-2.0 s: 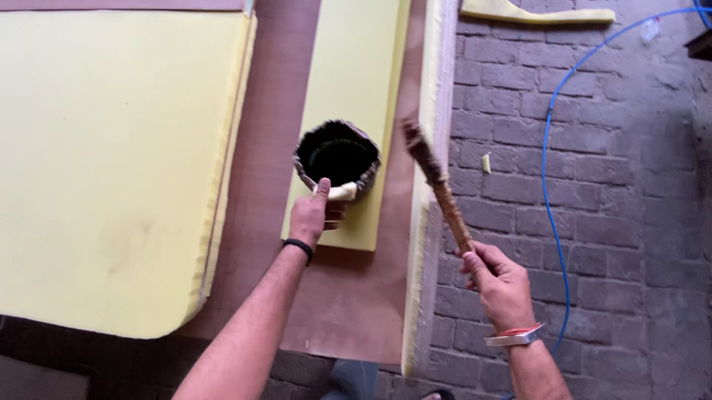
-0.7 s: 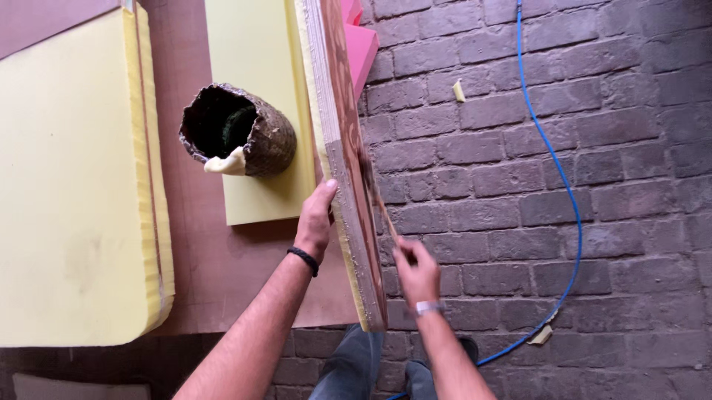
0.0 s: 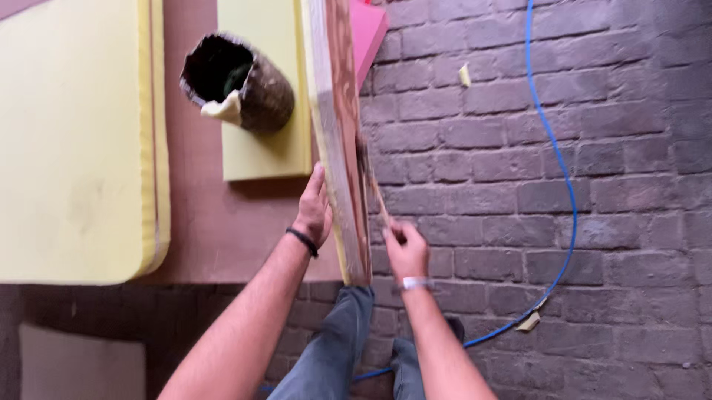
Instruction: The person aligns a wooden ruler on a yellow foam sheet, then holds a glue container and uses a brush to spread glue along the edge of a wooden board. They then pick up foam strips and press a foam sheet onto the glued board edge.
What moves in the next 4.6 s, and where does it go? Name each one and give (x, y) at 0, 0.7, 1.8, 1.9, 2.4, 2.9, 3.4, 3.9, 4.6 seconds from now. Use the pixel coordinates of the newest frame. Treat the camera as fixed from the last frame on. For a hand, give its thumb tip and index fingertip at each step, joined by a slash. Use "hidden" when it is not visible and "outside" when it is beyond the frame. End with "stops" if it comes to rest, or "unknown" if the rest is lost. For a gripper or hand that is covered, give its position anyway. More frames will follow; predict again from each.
glue-crusted can: (238, 86) (238, 86) (238, 86) (238, 86) (238, 86) (238, 86) (238, 86) (244, 78) (158, 64)
wooden glue brush: (376, 191) (388, 294) (377, 317) (376, 305) (370, 186) (383, 188) (396, 114) (315, 48) (242, 38)
left hand: (316, 167)/(341, 164) (326, 209)/(366, 213) (321, 215)/(360, 214) (321, 214)/(362, 214) (306, 152)/(354, 149) (317, 149)/(358, 152) (276, 137)/(299, 144) (267, 102)/(285, 132) (188, 107)/(212, 123)
right hand: (385, 240)/(389, 236) (395, 318)/(384, 316) (381, 332)/(364, 330) (382, 324)/(365, 322) (385, 229)/(368, 230) (389, 204)/(374, 208) (394, 150)/(391, 153) (200, 43)/(200, 35) (305, 188)/(311, 162)

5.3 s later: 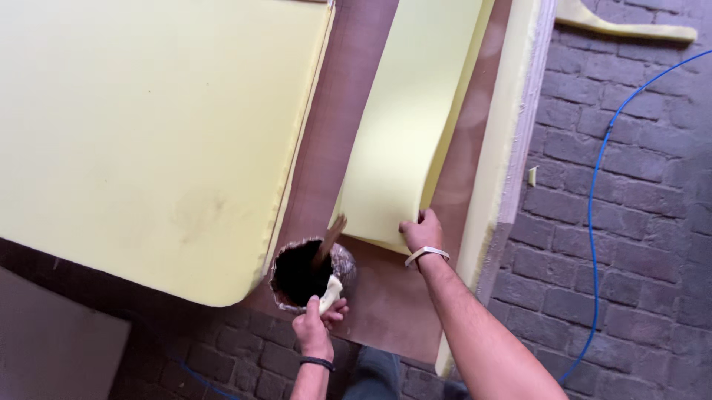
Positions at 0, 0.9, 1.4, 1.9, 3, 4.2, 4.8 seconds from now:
glue-crusted can: (311, 276) (289, 282) stops
long yellow foam strip: (414, 100) (403, 16) (387, 17) outside outside outside outside
left hand: (315, 296)/(337, 311) (432, 258)/(356, 219) (341, 139)/(340, 167) (319, 111)/(296, 118) (275, 107)/(272, 129) outside/(388, 8) (337, 36)/(335, 47)
right hand: (402, 224)/(412, 213) (408, 140)/(396, 102) (456, 54)/outside outside outside outside outside

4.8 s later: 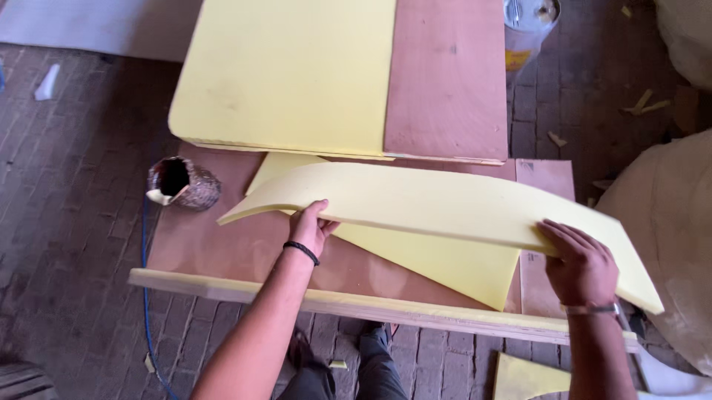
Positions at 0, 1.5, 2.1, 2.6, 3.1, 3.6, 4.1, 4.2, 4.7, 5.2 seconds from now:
long yellow foam strip: (439, 206) outside outside outside outside outside (472, 360) (475, 360) (468, 350) (465, 348)
left hand: (326, 200)/(327, 199) outside outside outside outside/(460, 396) (412, 396)/(425, 392) (466, 365)/(463, 349) (473, 363)/(472, 348) (475, 350)/(473, 336) (478, 347)/(474, 333)
right hand: (553, 239)/(539, 229) outside outside outside outside/(630, 385) (582, 397)/(593, 379) (621, 354)/(629, 353) (624, 350)/(632, 349) (622, 332)/(626, 332) (622, 331)/(629, 329)

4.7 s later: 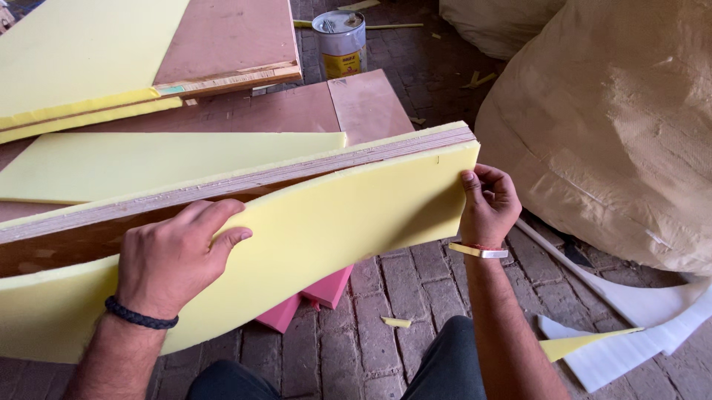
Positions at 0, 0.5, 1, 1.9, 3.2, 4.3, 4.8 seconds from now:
long yellow foam strip: (256, 253) (249, 251) (242, 248) (238, 238) (180, 246) (125, 252) (109, 243)
left hand: (248, 234)/(237, 209) (252, 228)/(237, 205) (258, 219)/(244, 198) (139, 265)/(100, 251) (78, 246)/(43, 240) outside outside
right hand: (468, 171)/(474, 169) (467, 168)/(473, 163) (473, 163)/(476, 163) (294, 192)/(294, 185) (198, 220)/(195, 212) (103, 250)/(102, 235) (109, 247)/(108, 235)

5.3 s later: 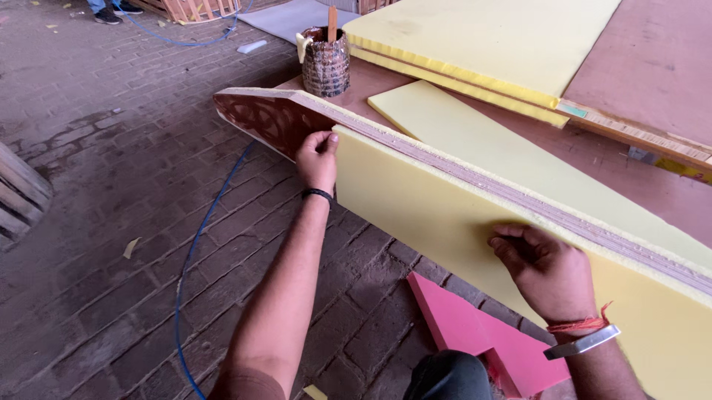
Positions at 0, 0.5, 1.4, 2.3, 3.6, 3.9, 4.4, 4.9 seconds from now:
long yellow foam strip: (484, 233) (488, 237) (484, 237) (488, 251) (610, 330) (586, 318) (629, 342) (668, 372)
left hand: (338, 130)/(334, 129) (330, 130)/(333, 130) (346, 135)/(337, 135) (377, 180)/(341, 186) (595, 326)/(557, 308) (581, 322)/(539, 308) outside/(655, 365) outside
right hand: (496, 246)/(500, 233) (499, 242)/(501, 232) (495, 246)/(499, 235) (412, 211)/(414, 188) outside/(614, 358) outside outside outside

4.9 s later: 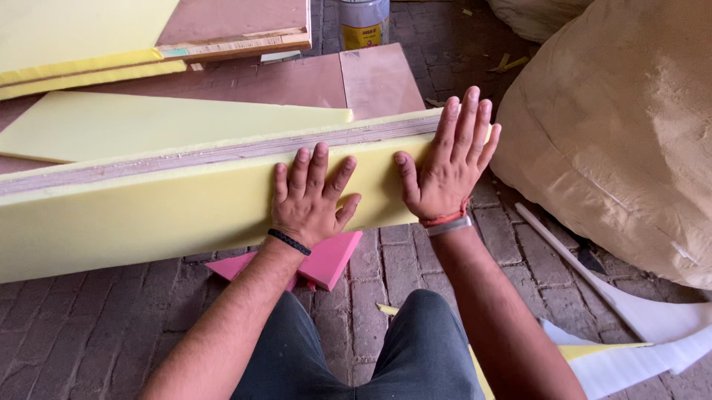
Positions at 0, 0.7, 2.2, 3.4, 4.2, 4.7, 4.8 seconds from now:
long yellow foam strip: (234, 209) (229, 207) (228, 205) (165, 208) (228, 195) stops
left hand: (357, 196)/(351, 162) (354, 205)/(347, 172) (255, 228)/(231, 188) (8, 227)/outside (175, 211)/(160, 239) (285, 200)/(295, 197) (288, 205)/(291, 210)
right hand: (402, 154)/(463, 102) (455, 173)/(492, 164) (265, 185)/(283, 139) (190, 199)/(172, 167) (272, 253)/(257, 235) (441, 188)/(413, 185) (440, 184)/(416, 188)

